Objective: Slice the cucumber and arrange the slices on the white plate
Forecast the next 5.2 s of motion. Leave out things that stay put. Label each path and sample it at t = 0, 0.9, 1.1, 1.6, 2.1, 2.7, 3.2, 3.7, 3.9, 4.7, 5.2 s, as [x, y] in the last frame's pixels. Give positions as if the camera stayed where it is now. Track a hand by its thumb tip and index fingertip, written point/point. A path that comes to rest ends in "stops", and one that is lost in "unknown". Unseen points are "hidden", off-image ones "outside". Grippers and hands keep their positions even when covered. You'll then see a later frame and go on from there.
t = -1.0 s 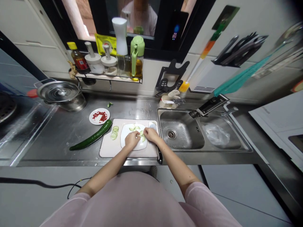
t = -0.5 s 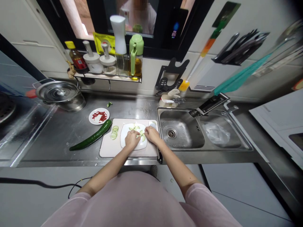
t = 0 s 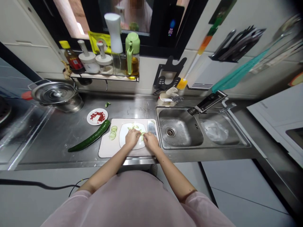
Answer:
thin cucumber slice: [112, 137] [112, 137] [112, 137] [112, 137] [112, 137] [112, 137] [112, 137] [112, 137] [113, 134] [128, 138] [129, 136]
left hand: [139, 134]/[141, 135] [139, 134]/[141, 135] [139, 134]/[141, 134] [140, 134]/[142, 134] [136, 132]/[138, 130] [111, 137]/[109, 133] [109, 139]/[108, 137] [112, 136]/[110, 136] [115, 133]/[112, 133] [127, 134]/[126, 134] [129, 135]/[128, 130]
right hand: [145, 138]/[144, 136] [144, 138]/[142, 136] [145, 136]/[143, 134] [145, 136]/[143, 134] [151, 133]/[150, 129] [158, 134]/[157, 131] [155, 135]/[154, 132] [152, 136]/[151, 133] [149, 134]/[147, 132] [132, 135]/[132, 136] [132, 137]/[131, 137]

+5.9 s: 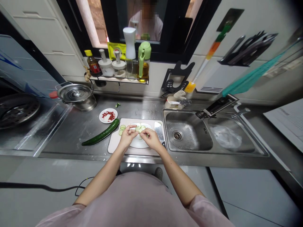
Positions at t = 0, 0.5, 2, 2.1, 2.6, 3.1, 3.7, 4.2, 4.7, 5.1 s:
thin cucumber slice: [139, 131] [139, 135] [139, 139] [139, 139] [139, 140] [139, 139] [139, 142] stops
thin cucumber slice: hidden [122, 133] [122, 133] [122, 133] [122, 133] [122, 133] [122, 133] [121, 132] [129, 132] [137, 131]
left hand: [139, 132]/[136, 126] [139, 136]/[137, 132] [136, 140]/[137, 139] [136, 140]/[137, 139] [136, 140]/[137, 139] [136, 140]/[137, 138] [126, 136]/[125, 133] [121, 135]/[118, 132] unknown
right hand: [141, 134]/[141, 136] [141, 138]/[141, 140] [142, 144]/[141, 144] [142, 144]/[141, 144] [141, 145]/[141, 144] [141, 145]/[140, 144] [146, 142]/[144, 140] [150, 142]/[148, 141] [148, 138]/[146, 137] [139, 131]/[137, 131]

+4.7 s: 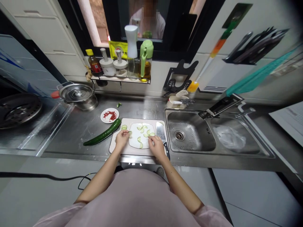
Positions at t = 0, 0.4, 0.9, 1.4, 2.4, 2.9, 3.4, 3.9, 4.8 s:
thin cucumber slice: [130, 132] [139, 131] [139, 129] [141, 126] [139, 137] [140, 140] stops
right hand: [150, 139]/[147, 137] [140, 132]/[139, 131] [142, 129]/[139, 129] [143, 128]/[142, 130] [142, 136]/[143, 135] [141, 140]/[142, 139] [142, 140]/[141, 140] [142, 139]/[142, 138] [144, 138]/[143, 138]

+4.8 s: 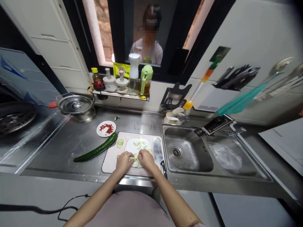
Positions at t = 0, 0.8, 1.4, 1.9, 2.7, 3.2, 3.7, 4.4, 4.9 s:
thin cucumber slice: [119, 145] [119, 145] [119, 145] [119, 145] [118, 145] [118, 145] [134, 146] [133, 147] [132, 146]
left hand: [133, 158]/[134, 157] [133, 158]/[134, 159] [133, 158]/[134, 158] [132, 156]/[133, 155] [118, 148]/[116, 144] [121, 145]/[121, 144] [134, 146]/[132, 143] [134, 145]/[132, 140] [132, 145]/[130, 138]
right hand: [140, 155]/[139, 155] [138, 157]/[139, 157] [138, 158]/[138, 157] [138, 155]/[139, 156] [144, 155]/[144, 158] [145, 156]/[144, 159] [138, 146]/[137, 144] [136, 148]/[134, 147] [134, 147]/[134, 149]

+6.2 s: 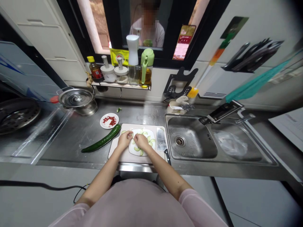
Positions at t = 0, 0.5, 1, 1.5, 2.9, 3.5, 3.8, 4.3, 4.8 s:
thin cucumber slice: [124, 133] [124, 133] [124, 133] [124, 133] [124, 133] [124, 133] [124, 133] [125, 133] [132, 134]
left hand: [131, 137]/[133, 133] [130, 137]/[131, 134] [131, 137]/[132, 135] [132, 137]/[133, 135] [123, 134]/[123, 131] [121, 138]/[120, 135] [124, 136]/[121, 133] [124, 135]/[124, 132] [130, 132]/[129, 130]
right hand: [135, 138]/[135, 139] [135, 141]/[134, 140] [134, 142]/[135, 141] [134, 142]/[135, 140] [152, 130]/[151, 128] [168, 144]/[166, 143] [166, 145]/[164, 144] [161, 147]/[160, 147] [154, 138]/[152, 137]

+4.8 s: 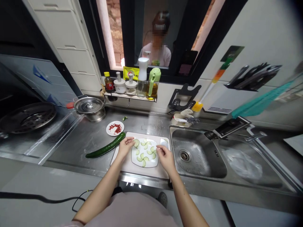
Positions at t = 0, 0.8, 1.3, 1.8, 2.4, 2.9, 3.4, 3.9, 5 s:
thin cucumber slice: [136, 143] [142, 141] [142, 140] [138, 145] [136, 146] [136, 146] [137, 146] [137, 146] [139, 145]
left hand: [134, 141]/[133, 139] [142, 140]/[142, 137] [143, 142]/[140, 134] [136, 144]/[133, 141] unknown
right hand: [157, 149]/[156, 147] [146, 142]/[144, 143] [146, 144]/[146, 146] [141, 144]/[142, 143] [139, 147]/[139, 147] [140, 147]/[139, 146] [140, 145]/[140, 145] [139, 144]/[140, 143] [144, 143]/[145, 144]

